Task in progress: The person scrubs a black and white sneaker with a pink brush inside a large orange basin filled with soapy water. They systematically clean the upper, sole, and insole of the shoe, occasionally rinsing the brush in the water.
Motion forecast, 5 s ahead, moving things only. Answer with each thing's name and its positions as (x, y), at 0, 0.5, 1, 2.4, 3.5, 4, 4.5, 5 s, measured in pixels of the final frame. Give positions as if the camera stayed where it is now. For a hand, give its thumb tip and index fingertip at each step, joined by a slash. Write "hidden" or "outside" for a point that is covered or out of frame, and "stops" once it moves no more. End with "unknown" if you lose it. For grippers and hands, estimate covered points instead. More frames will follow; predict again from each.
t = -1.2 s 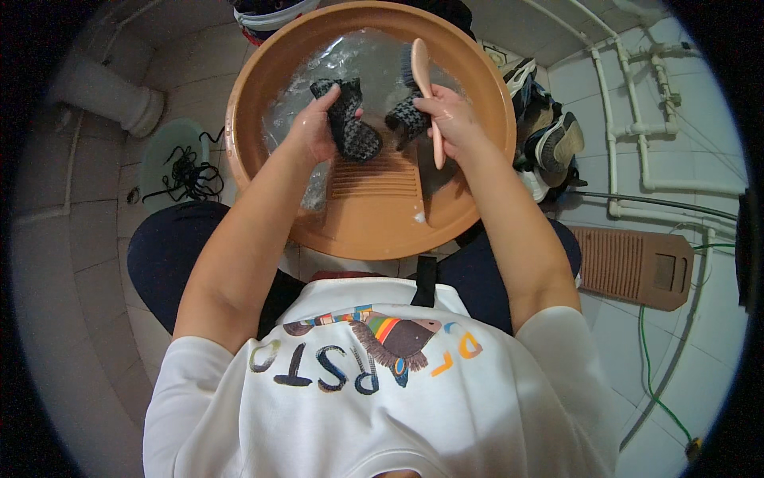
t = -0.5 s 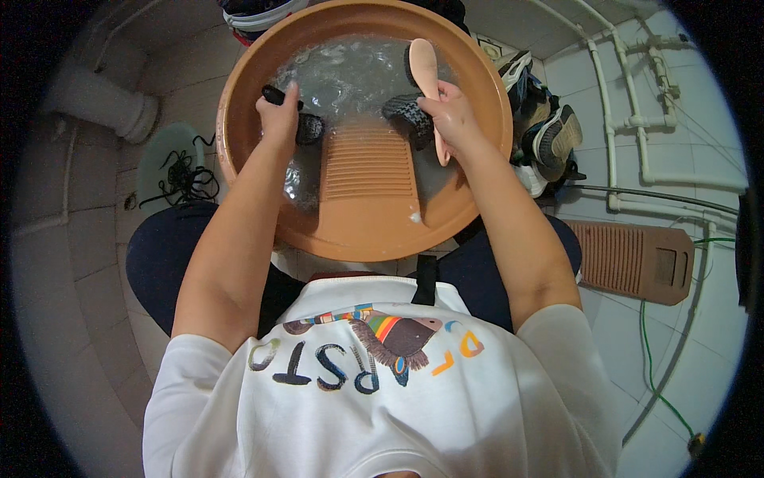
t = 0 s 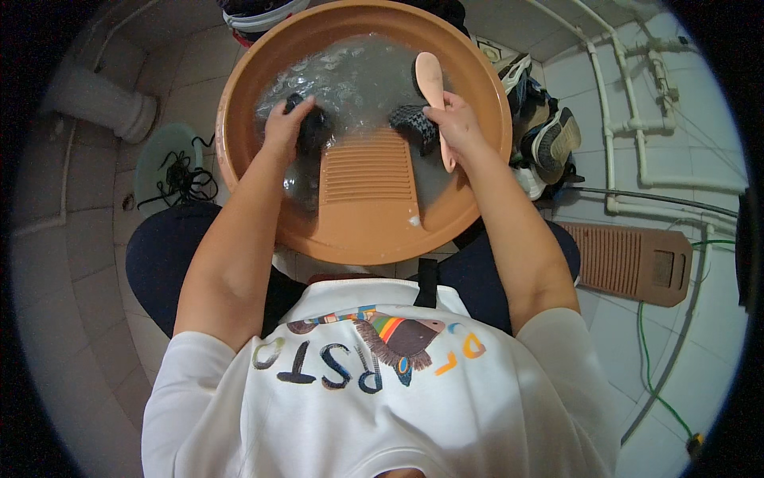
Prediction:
pink scrub brush: (437, 105) (434, 101) (439, 114) (399, 89) (404, 69) (382, 74) (429, 81) (376, 92)
black and grey checkered insole: (308, 123) (314, 117) hidden (376, 152) hidden hidden hidden hidden
black and grey checkered insole: (413, 124) (412, 124) (421, 127) (382, 113) (380, 134) (373, 143) (305, 78) (348, 113)
left hand: (309, 103)/(306, 104) (297, 74)/(307, 87) (300, 144)/(298, 127) (397, 127)/(383, 96) (358, 88)/(378, 96) (377, 91)/(388, 101) (275, 45)/(284, 47) (338, 72)/(360, 75)
right hand: (422, 111)/(430, 96) (418, 104)/(426, 91) (427, 118)/(431, 112) (392, 99)/(386, 84) (375, 101)/(386, 108) (361, 109)/(376, 109) (402, 84)/(413, 84) (354, 132)/(392, 77)

